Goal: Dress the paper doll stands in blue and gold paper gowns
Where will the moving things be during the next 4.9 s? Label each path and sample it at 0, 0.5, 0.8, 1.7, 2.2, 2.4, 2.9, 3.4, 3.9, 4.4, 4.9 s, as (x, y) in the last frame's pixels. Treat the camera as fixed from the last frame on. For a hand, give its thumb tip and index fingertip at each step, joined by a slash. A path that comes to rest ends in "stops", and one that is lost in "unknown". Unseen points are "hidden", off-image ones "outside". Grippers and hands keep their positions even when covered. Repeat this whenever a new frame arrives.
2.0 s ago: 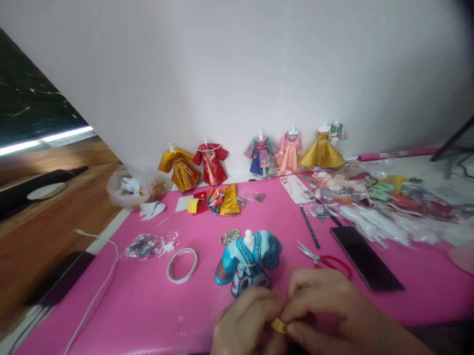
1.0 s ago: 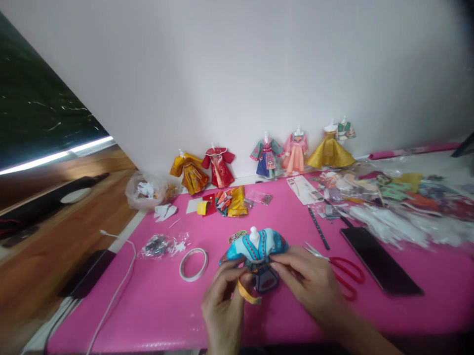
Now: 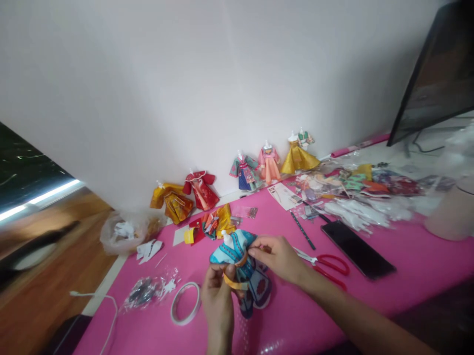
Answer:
doll stand in turquoise gown: (240, 263) (237, 265) (237, 265) (239, 272) (237, 275) (236, 271) (239, 272) (239, 272) (239, 267) stops
gold ribbon sash: (234, 278) (233, 262) (236, 262) (238, 273) (235, 278) (234, 276) (240, 274) (261, 248) (260, 250) (263, 258) (248, 259)
left hand: (234, 265)/(230, 274) (224, 255)/(227, 261) (222, 252)/(228, 264) (237, 247)/(230, 259) unknown
right hand: (251, 250)/(250, 256) (247, 246)/(246, 250) (247, 245)/(245, 250) (241, 252)/(243, 251) (237, 257)/(242, 255) (237, 255)/(239, 252) (244, 254)/(247, 256) (246, 257)/(252, 259) (248, 259)/(248, 262) (249, 256)/(250, 254) (256, 264)/(247, 244)

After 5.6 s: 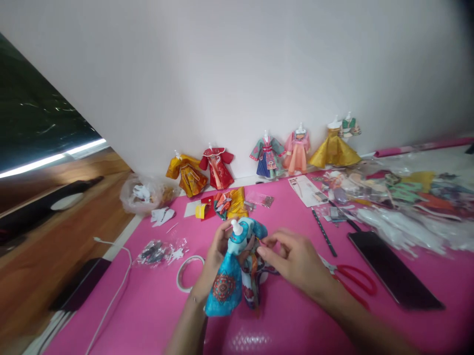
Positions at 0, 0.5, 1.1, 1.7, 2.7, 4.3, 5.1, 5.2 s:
doll stand in turquoise gown: (243, 262) (245, 261) (241, 261) (242, 260) (246, 253) stops
gold ribbon sash: (256, 254) (257, 253) (252, 258) (268, 247) (252, 256) (256, 265) (259, 254) (262, 253)
left hand: (250, 243)/(237, 218) (253, 246)/(244, 219) (255, 256)/(244, 223) (221, 254)/(238, 230) (249, 244)/(245, 234) (247, 270)/(260, 273) (247, 258)/(248, 284) (243, 256)/(249, 279)
right hand: (261, 248)/(263, 249) (264, 234)/(262, 241) (253, 258)/(258, 263) (257, 245)/(262, 254) (251, 270)/(250, 281) (260, 271)/(264, 280) (264, 262)/(271, 274) (267, 260)/(273, 273)

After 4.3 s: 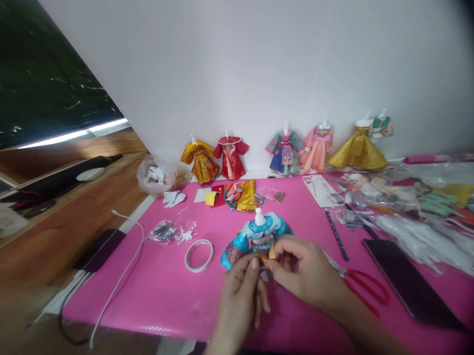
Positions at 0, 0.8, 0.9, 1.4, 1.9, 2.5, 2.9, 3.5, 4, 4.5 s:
gold ribbon sash: (268, 254) (274, 245) (277, 243) (276, 251) (273, 254) (272, 257) (279, 260) (273, 266) (274, 277) (260, 260)
left hand: (259, 258)/(270, 264) (262, 246)/(260, 271) (258, 244)/(262, 266) (271, 249)/(270, 274) (273, 244)/(276, 271) (276, 248)/(281, 269) (273, 253)/(276, 276) (272, 257)/(271, 281) (266, 257)/(265, 279) (267, 259)/(267, 276)
right hand: (273, 261)/(276, 269) (279, 253)/(285, 265) (282, 252)/(288, 264) (286, 260)/(283, 268) (281, 268)/(278, 281) (279, 271)/(281, 279) (283, 276)/(286, 277) (284, 256)/(267, 260) (285, 261)/(266, 258) (286, 257)/(276, 262)

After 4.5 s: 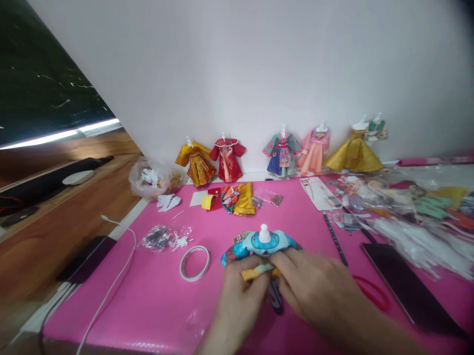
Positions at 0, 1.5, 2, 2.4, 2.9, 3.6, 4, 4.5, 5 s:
gold ribbon sash: (260, 271) (272, 271) (276, 268) (275, 265) (275, 264) (274, 259) (268, 256) (264, 258) (260, 259)
left hand: (267, 270)/(268, 289) (273, 263)/(266, 287) (270, 264)/(270, 284) (271, 258)/(266, 286) (270, 257)/(264, 285) (264, 254)/(259, 283) (252, 252)/(248, 279) (246, 258)/(248, 282) (258, 265)/(250, 267)
right hand: (287, 268)/(277, 273) (282, 280)/(276, 277) (276, 273)/(275, 273) (286, 270)/(285, 273) (302, 268)/(298, 268) (290, 258)/(291, 271) (296, 253)/(305, 271) (299, 255)/(305, 272) (286, 265)/(287, 274)

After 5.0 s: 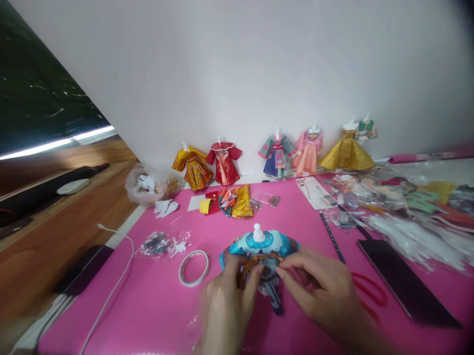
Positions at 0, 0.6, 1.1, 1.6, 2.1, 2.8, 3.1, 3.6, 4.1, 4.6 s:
doll stand in turquoise gown: (261, 256) (261, 254) (259, 253) (260, 253) (261, 257) (268, 269) (277, 269) (291, 256) (288, 256) (282, 242)
gold ribbon sash: (258, 260) (262, 254) (264, 259) (268, 262) (273, 260) (278, 256) (282, 255) (290, 253) (286, 243) (283, 235)
left hand: (256, 266)/(249, 269) (251, 263)/(253, 276) (259, 274)/(264, 278) (270, 278)/(277, 278) (242, 278)/(245, 276) (269, 244)/(278, 230) (293, 243)/(286, 236) (315, 229)/(291, 228) (299, 244)/(303, 231) (297, 217)/(285, 218)
right hand: (282, 264)/(284, 273) (281, 253)/(282, 266) (275, 258)/(282, 274) (273, 266)/(273, 276) (274, 264)/(279, 278) (278, 252)/(279, 257) (280, 248)/(280, 250) (289, 239)/(281, 241) (287, 240)/(282, 240) (303, 233)/(303, 213)

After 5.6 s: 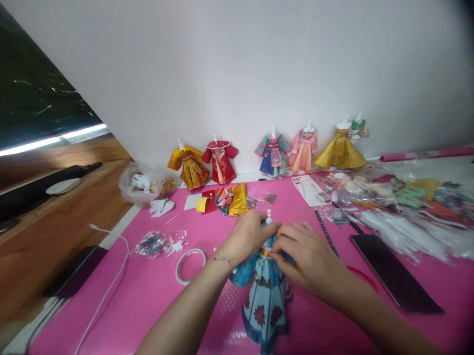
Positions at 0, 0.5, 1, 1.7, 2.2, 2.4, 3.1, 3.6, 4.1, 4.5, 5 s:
doll stand in turquoise gown: (266, 276) (265, 281) (266, 288) (267, 290) (267, 289) (269, 288) (267, 277) (267, 276) (264, 245) (266, 260) (258, 274)
gold ribbon sash: (266, 253) (265, 261) (264, 264) (263, 267) (262, 266) (264, 266) (267, 261) (266, 261) (263, 240) (265, 252) (256, 266)
left hand: (276, 223)/(260, 232) (276, 232)/(263, 242) (281, 232)/(268, 246) (280, 234)/(266, 245) (282, 234)/(265, 243) (282, 234)/(266, 242) (276, 225)/(258, 237) (276, 225)/(260, 237) (274, 212)/(263, 225) (277, 227)/(267, 224) (251, 243)/(242, 231)
right hand: (275, 250)/(277, 258) (272, 260)/(272, 266) (267, 258)/(269, 270) (269, 263)/(271, 274) (271, 266)/(271, 277) (274, 266)/(274, 277) (283, 265)/(279, 269) (279, 265)/(282, 275) (294, 236)/(290, 240) (276, 232)/(273, 213) (265, 259)/(261, 230)

